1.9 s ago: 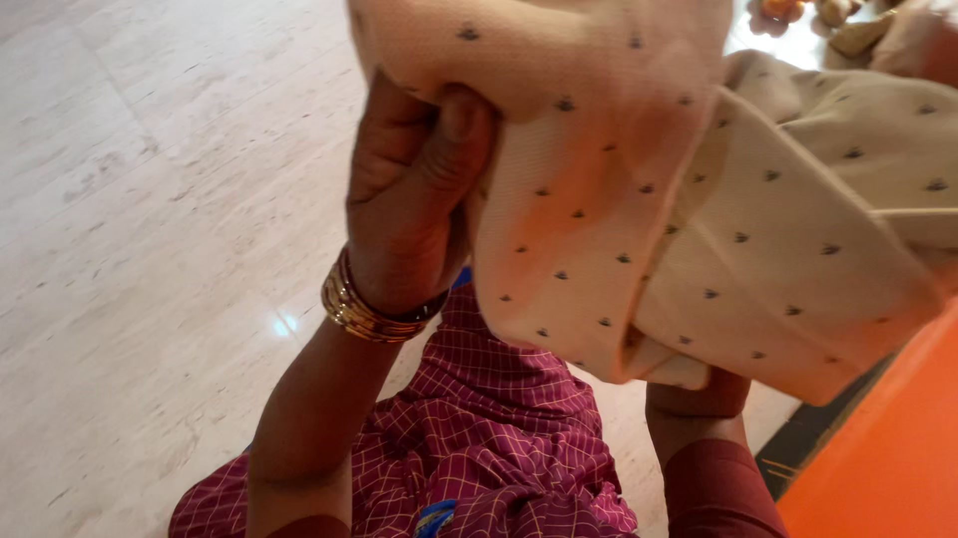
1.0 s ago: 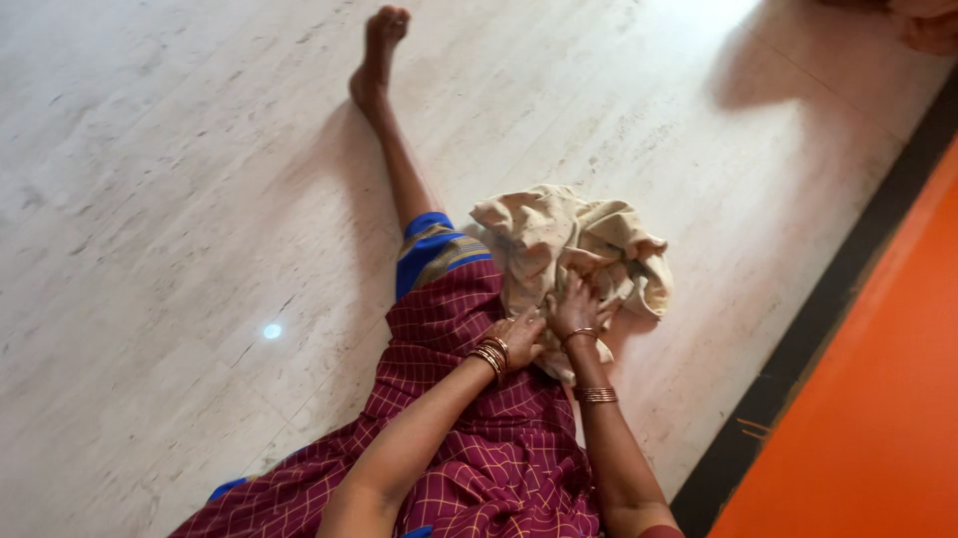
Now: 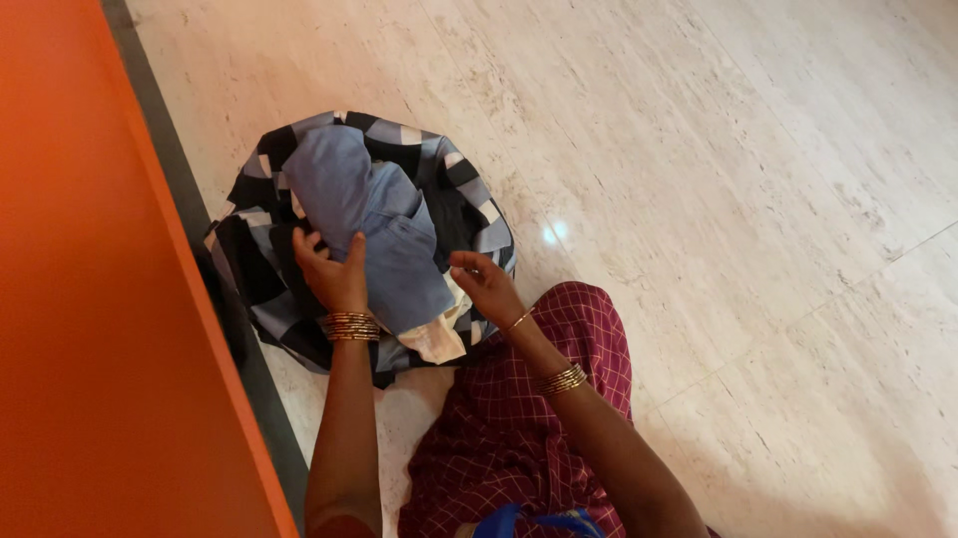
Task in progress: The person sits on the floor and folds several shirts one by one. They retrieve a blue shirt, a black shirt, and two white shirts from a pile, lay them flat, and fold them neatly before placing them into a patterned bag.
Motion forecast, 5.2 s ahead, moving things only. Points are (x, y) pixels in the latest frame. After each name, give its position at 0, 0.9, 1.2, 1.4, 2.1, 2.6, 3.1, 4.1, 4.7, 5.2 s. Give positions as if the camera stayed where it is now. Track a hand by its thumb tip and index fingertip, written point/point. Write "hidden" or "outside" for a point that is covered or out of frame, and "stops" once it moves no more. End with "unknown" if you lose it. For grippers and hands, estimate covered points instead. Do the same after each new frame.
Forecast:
blue button-up shirt: (371, 224) (628, 296) (673, 346) (719, 368) (887, 453) outside (953, 385) (766, 375) (755, 362) (755, 365)
left hand: (361, 237)/(312, 224) (624, 355)/(639, 357) (640, 305)/(648, 300) (729, 327)/(743, 338) (867, 482)/(943, 490) (777, 310)/(811, 308) outside (654, 410)/(654, 403) (659, 433)/(648, 416) (645, 427)/(641, 423)
right hand: (456, 269)/(454, 254) (671, 322)/(658, 298) (701, 359)/(690, 342) (771, 389)/(756, 377) (821, 437)/(858, 419) outside outside (641, 475)/(640, 468) (618, 450)/(619, 444) (644, 438)/(650, 436)

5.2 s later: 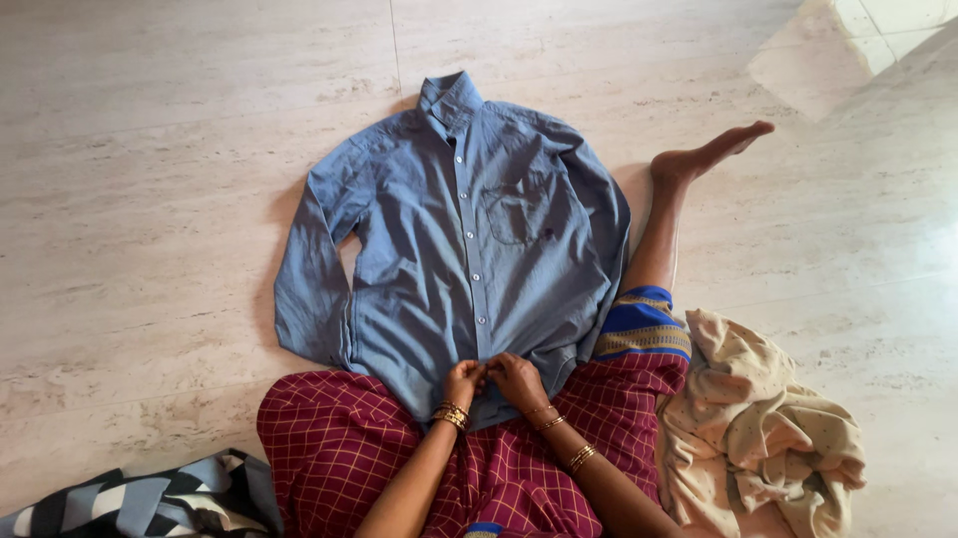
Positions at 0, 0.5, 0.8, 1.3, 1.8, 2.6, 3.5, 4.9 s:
blue button-up shirt: (464, 247) (465, 257) (461, 259) (461, 258) (462, 267) stops
left hand: (488, 358)/(486, 358) (486, 369)/(487, 370) (481, 369)/(482, 370) (482, 374)/(483, 371) (478, 377)/(477, 374) (484, 351)/(476, 352) (480, 360)/(478, 360) (485, 331)/(477, 337)
right hand: (491, 369)/(493, 362) (489, 375)/(494, 375) (487, 377)/(491, 374) (485, 381)/(488, 379) (478, 404)/(486, 384) (487, 416)/(490, 414) (483, 363)/(489, 361) (489, 400)/(492, 394)

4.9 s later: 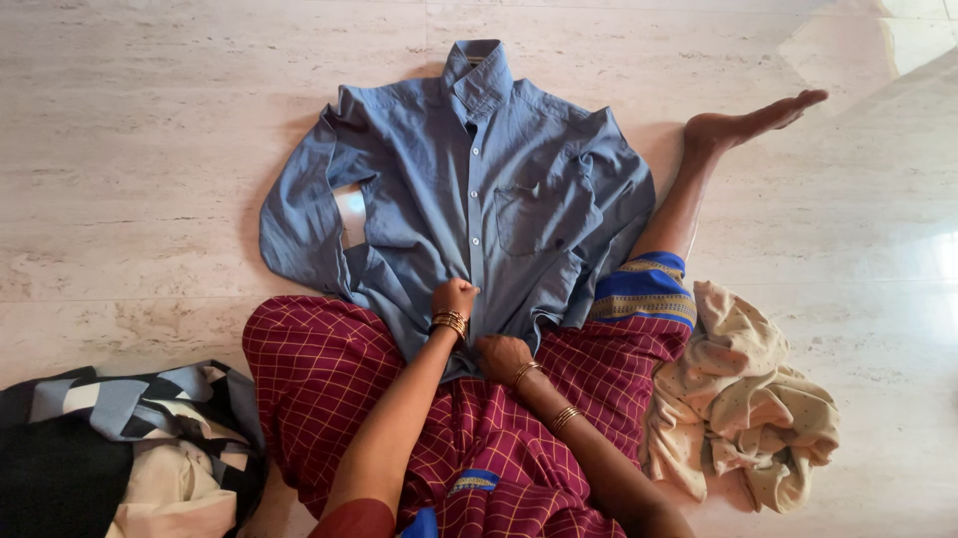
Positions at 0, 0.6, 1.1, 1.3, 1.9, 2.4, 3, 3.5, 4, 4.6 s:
blue button-up shirt: (467, 217) (466, 217) (468, 223) (467, 228) (469, 227) (469, 237) (467, 249) stops
left hand: (479, 285)/(470, 290) (476, 292)/(470, 292) (474, 296)/(468, 298) (473, 303)/(467, 300) (479, 286)/(469, 283) (477, 284)/(471, 280) (473, 299)/(470, 301) stops
right hand: (479, 354)/(482, 349) (476, 300)/(480, 294) (478, 302)/(482, 299) (480, 308)/(482, 303) (475, 313)/(480, 308) (485, 302)/(488, 297) (478, 305)/(481, 300) stops

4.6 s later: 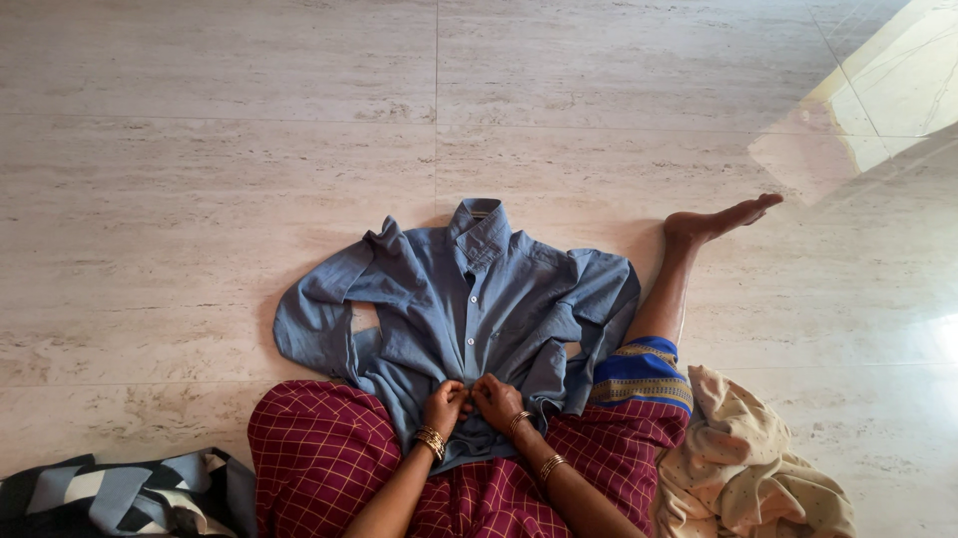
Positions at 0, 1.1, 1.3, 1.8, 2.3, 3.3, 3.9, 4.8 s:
left hand: (469, 386)/(469, 383) (473, 381)/(470, 380) (482, 358)/(473, 357) (474, 341)/(467, 342) (473, 358)/(469, 358) stops
right hand: (474, 392)/(479, 387) (475, 386)/(480, 380) (479, 395)/(484, 388) (482, 375)/(486, 370) (477, 363)/(479, 357) (475, 369)/(478, 367) (475, 364)/(475, 368) (471, 361)/(473, 364)

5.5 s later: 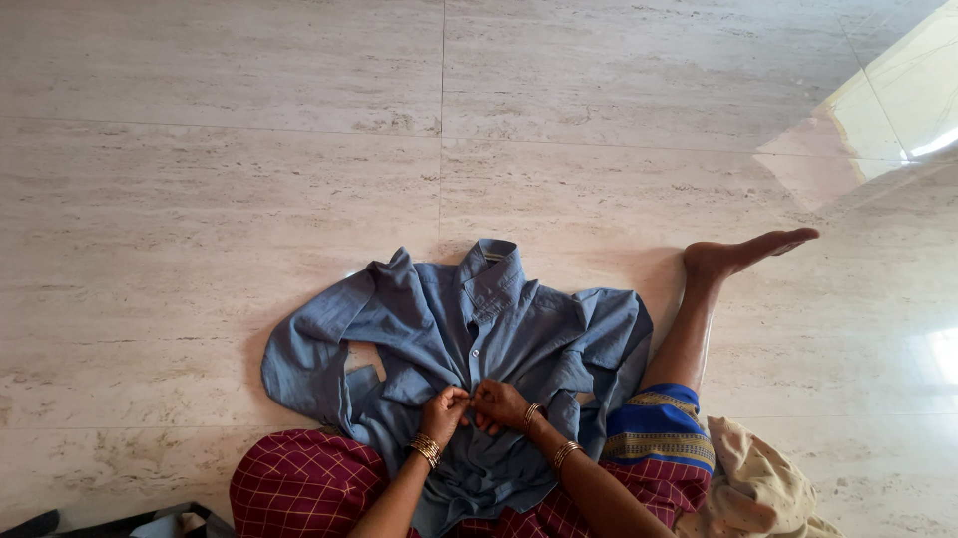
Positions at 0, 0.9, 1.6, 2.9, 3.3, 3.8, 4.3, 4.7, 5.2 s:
blue button-up shirt: (470, 363) (473, 370) (477, 363) (468, 352) (466, 351) (466, 372) (492, 375) (614, 389) outside
left hand: (469, 397)/(470, 395) (471, 411)/(468, 407) (479, 372)/(470, 370) (468, 367)/(465, 364) (465, 364)/(464, 361) (463, 373)/(463, 371) (488, 454)/(468, 385) (551, 397)/(548, 351) outside
right hand: (471, 403)/(477, 403) (478, 411)/(483, 413) (491, 379)/(492, 377) (476, 371)/(477, 368) (472, 366)/(475, 362) (476, 378)/(474, 369) (522, 423)/(528, 403) (742, 492)/(758, 464) outside

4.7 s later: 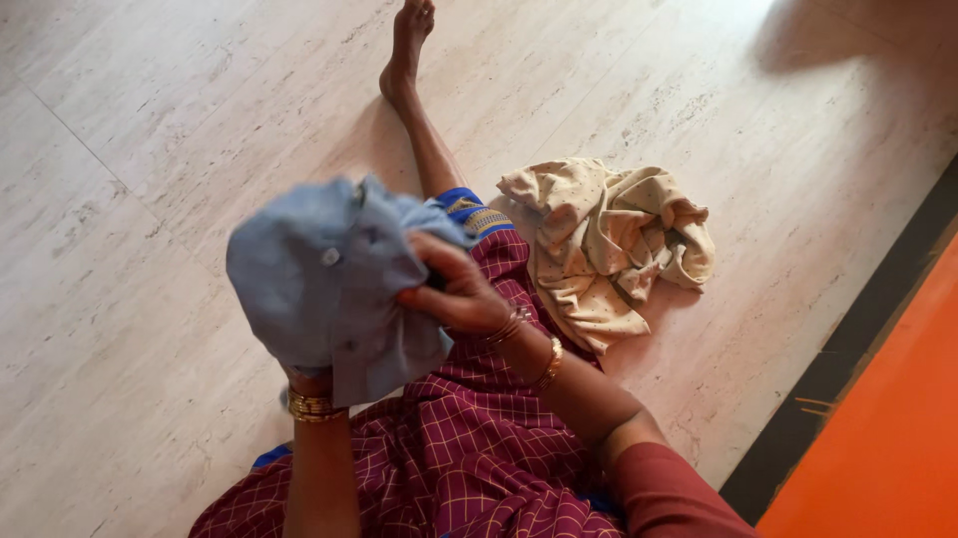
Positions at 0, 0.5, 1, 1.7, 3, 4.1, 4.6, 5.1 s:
blue button-up shirt: (344, 287) (765, 252) (613, 220) (605, 209) hidden hidden outside outside
black shirt: outside outside outside outside outside outside outside (224, 360)
left hand: (364, 321)/(327, 291) (674, 193)/(664, 149) (534, 279)/(527, 243) (578, 290)/(578, 261) outside outside outside (278, 422)/(208, 404)
right hand: (406, 298)/(394, 268) (786, 192)/(832, 160) (595, 241)/(610, 217) (581, 228)/(600, 211) outside outside outside outside

